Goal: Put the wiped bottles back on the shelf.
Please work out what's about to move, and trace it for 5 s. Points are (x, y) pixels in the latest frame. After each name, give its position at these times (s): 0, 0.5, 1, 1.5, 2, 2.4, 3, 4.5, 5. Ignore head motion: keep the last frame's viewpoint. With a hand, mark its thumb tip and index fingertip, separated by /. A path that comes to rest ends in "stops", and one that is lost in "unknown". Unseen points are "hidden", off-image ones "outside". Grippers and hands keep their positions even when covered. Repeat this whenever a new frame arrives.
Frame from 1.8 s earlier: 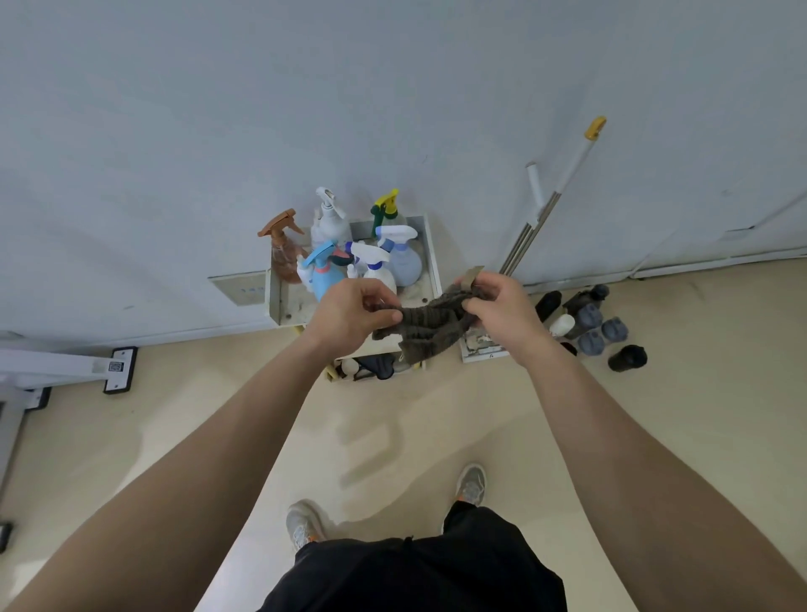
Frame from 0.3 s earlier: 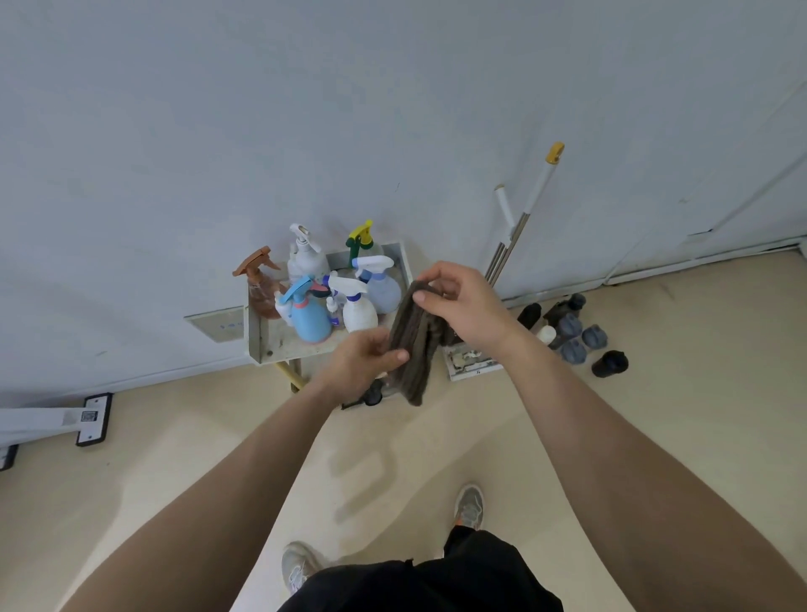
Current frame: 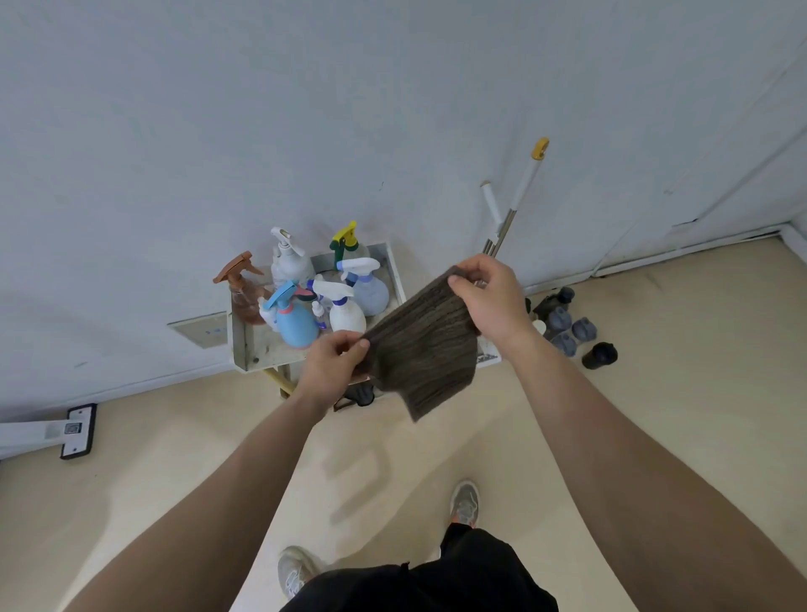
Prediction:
dark brown cloth: (425, 347) (408, 345) (423, 325) (395, 317) stops
amber spray bottle: (245, 290) (245, 290) (245, 290) (245, 290) (245, 290) (246, 293) (264, 293) (253, 282) (248, 280)
small white bottle: hidden hidden hidden hidden (277, 273) (277, 273) (276, 272) (263, 282) (273, 288)
left hand: (364, 342)/(372, 346) (406, 325)/(409, 318) (390, 307)/(393, 299) (375, 345)/(366, 345) (224, 293)/(219, 295) (225, 251)/(212, 256) (239, 272)/(234, 266) (232, 257)/(229, 256) (231, 248)/(223, 253)
right hand: (450, 274)/(449, 274) (419, 341)/(409, 338) (452, 321)/(444, 313) (417, 299)/(408, 284) (318, 238)/(298, 209) (248, 212)/(253, 213) (267, 249)/(276, 243) (256, 255)/(252, 253) (270, 276)/(270, 279)

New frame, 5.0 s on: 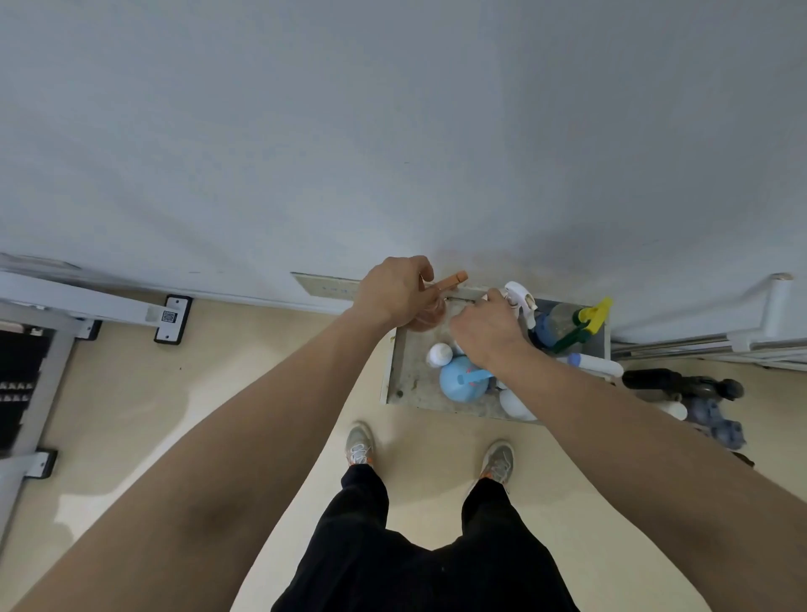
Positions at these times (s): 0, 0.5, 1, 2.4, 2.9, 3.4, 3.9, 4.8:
all-white spray bottle: (517, 303) (517, 303) (517, 303) (483, 306) stops
small white bottle: (439, 356) (439, 356) (439, 356) (439, 356) (439, 356) (439, 356) (445, 352) (407, 372)
small white bottle: (465, 340) (467, 343) (467, 343) (467, 343) (467, 343) (467, 343) (467, 343) (446, 347)
left hand: (443, 284)/(425, 278) (439, 278)/(421, 257) (413, 290)/(407, 284) (442, 273)/(438, 275) (442, 288)/(440, 281) (443, 294)/(442, 279) (450, 359)/(452, 340) (407, 380)/(405, 369)
right hand: (473, 331)/(474, 337) (440, 305)/(450, 298) (446, 296)/(438, 294) (494, 280)/(506, 276) (496, 276)/(510, 278) (492, 278)/(502, 278) (499, 336)/(487, 337) (466, 337)/(462, 332)

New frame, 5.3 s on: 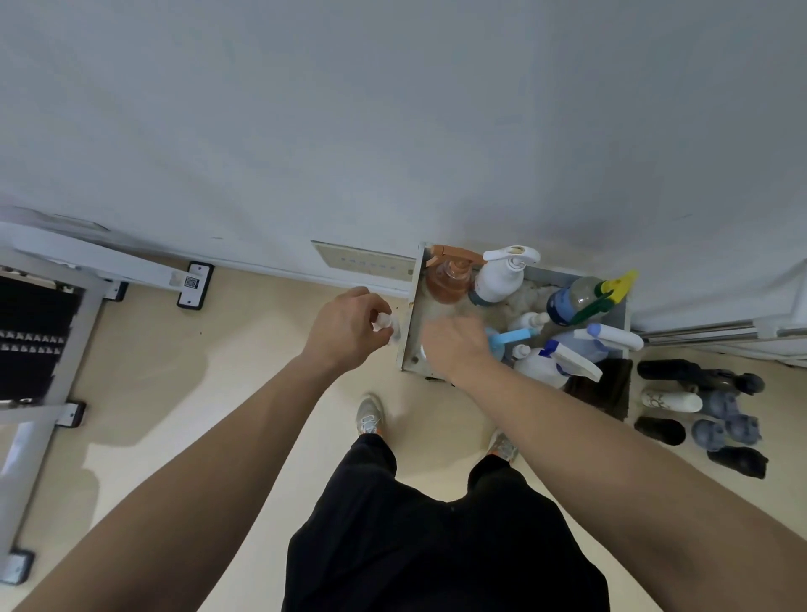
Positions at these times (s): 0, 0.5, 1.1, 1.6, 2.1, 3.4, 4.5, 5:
light blue spray bottle: (497, 342) (479, 353) (449, 322) (456, 325) (471, 316) (474, 334) (453, 325) (458, 329)
white spray bottle with dark blue nozzle: (547, 367) (547, 367) (547, 367) (547, 367) (547, 367) (560, 330) (488, 328) (504, 334)
small white bottle: (385, 324) (392, 318) (399, 320) (418, 322) (495, 358) (478, 362) stops
left hand: (389, 326)/(385, 319) (398, 323)/(395, 314) (401, 323)/(396, 312) (423, 329)/(419, 317) (500, 362)/(495, 350) (477, 312)/(467, 285) (442, 288)/(428, 278) (437, 296)/(409, 276)
right hand: (443, 335)/(437, 339) (482, 328)/(471, 315) (461, 293)/(460, 301) (468, 300)/(468, 286) (563, 330)/(554, 328) (587, 313)/(586, 310) (494, 317)/(488, 307) (517, 297)/(506, 286)

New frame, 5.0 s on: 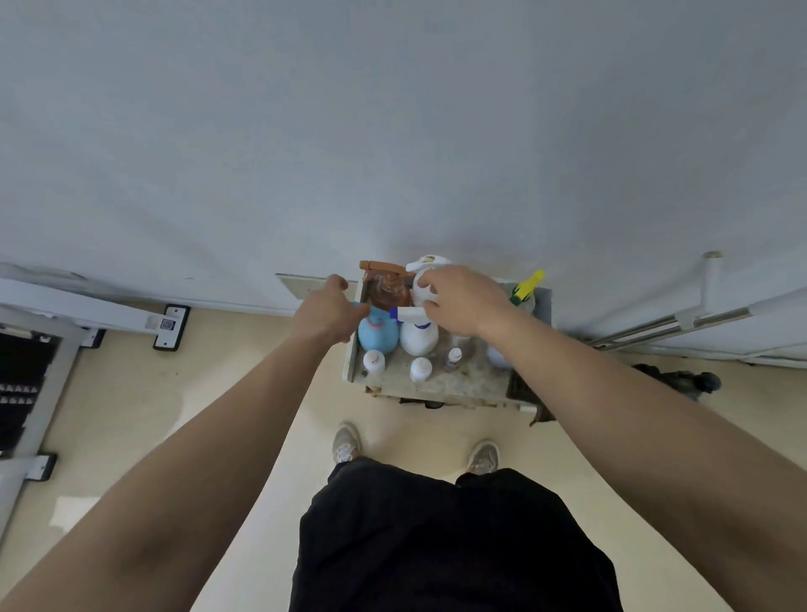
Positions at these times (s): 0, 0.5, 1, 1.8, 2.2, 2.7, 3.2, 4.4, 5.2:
all-white spray bottle: (426, 275) (426, 275) (434, 287) (435, 292) (432, 287) (428, 282) stops
light blue spray bottle: (377, 331) (397, 322) stops
clear spray bottle with yellow-green trigger: (523, 293) (513, 304) (496, 298) (481, 291) (492, 281) stops
lavender spray bottle with white trigger: (499, 355) (499, 355) (499, 355) (499, 355) (499, 355) (529, 340) (532, 340) (552, 336) (502, 326)
small white bottle: hidden (466, 329) (466, 329) (466, 329) (466, 329) hidden hidden (568, 279) (538, 307)
left hand: (364, 305)/(341, 290) (444, 262)/(442, 236) (429, 259)/(436, 254) (444, 267)/(447, 254) (485, 259)/(489, 244) (481, 301)/(490, 297) (468, 309)/(474, 305) (568, 311)/(555, 294) (495, 317)/(497, 313)
right hand: (428, 298)/(422, 291) (549, 291)/(518, 282) (521, 281)/(520, 287) (501, 275)/(495, 275) (545, 280)/(535, 277) (541, 342)/(529, 329) (544, 340)/(535, 336) (563, 295)/(567, 281) (565, 314)/(573, 298)

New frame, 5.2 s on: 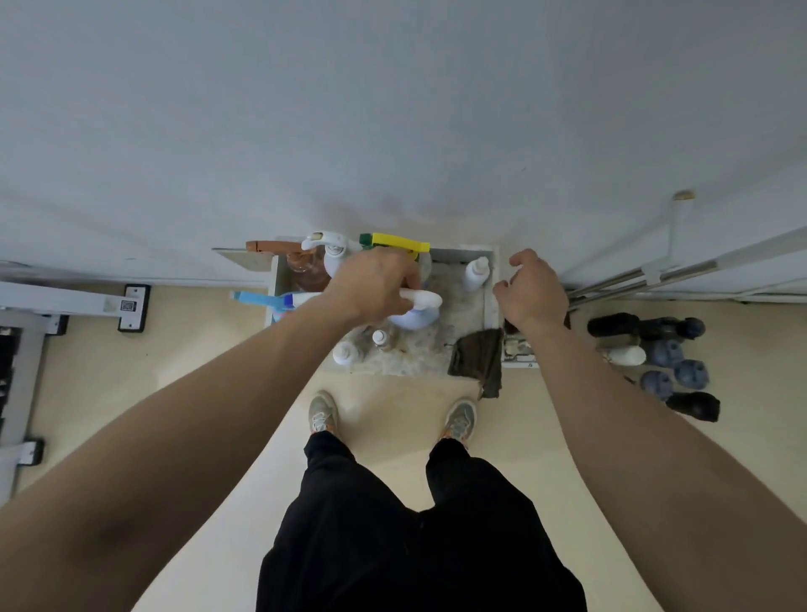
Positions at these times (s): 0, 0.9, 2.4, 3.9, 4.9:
light blue spray bottle: (274, 305) (265, 335) (294, 317) stops
lavender spray bottle with white trigger: (415, 309) (395, 312) stops
small white bottle: (345, 353) (345, 353) (500, 318) (481, 268) (475, 287)
small white bottle: (292, 353) (292, 353) (455, 316) (464, 271) (482, 260)
left hand: (408, 298)/(411, 293) (249, 309)/(244, 297) (447, 298)/(443, 289) (449, 256)/(451, 252) (354, 375)/(345, 364)
right hand: (501, 283)/(512, 263) (364, 348)/(367, 337) (518, 315)/(511, 299) (485, 287)/(482, 272) (394, 356)/(401, 341)

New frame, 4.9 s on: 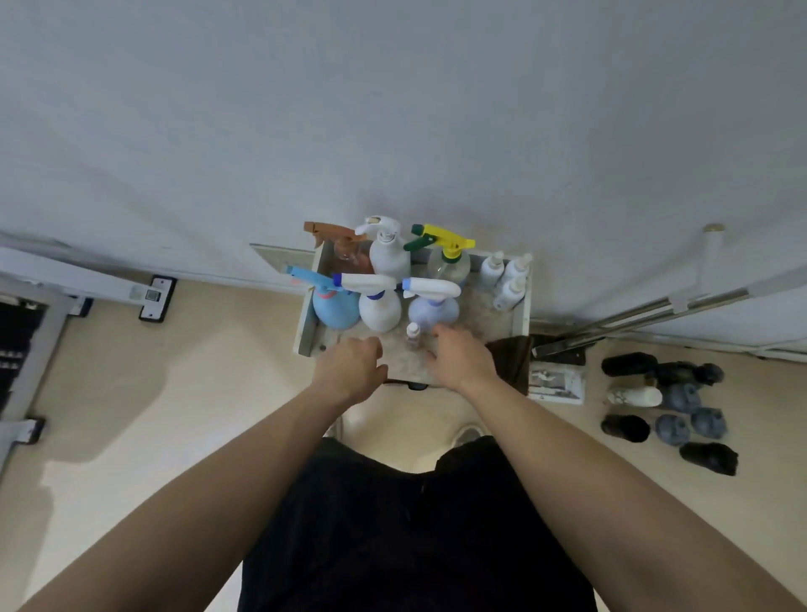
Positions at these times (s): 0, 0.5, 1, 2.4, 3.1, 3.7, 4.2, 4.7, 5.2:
tiny clear bottle with white cap: (414, 336) (417, 340) (496, 323) (492, 290) stops
left hand: (385, 362)/(376, 353) (415, 341)/(412, 330) (501, 328)/(485, 321) (497, 306)/(478, 290) (399, 334)/(389, 336) (363, 328)/(360, 332) (367, 332)/(370, 336) (353, 333)/(353, 340) (333, 329)/(329, 326)
right hand: (426, 349)/(432, 337) (421, 341)/(418, 344) (522, 325)/(515, 313) (512, 307)/(529, 293) (444, 331)/(452, 314) (424, 316)/(453, 306) (461, 298)/(466, 260) (463, 290)/(457, 281) (414, 310)/(442, 297)

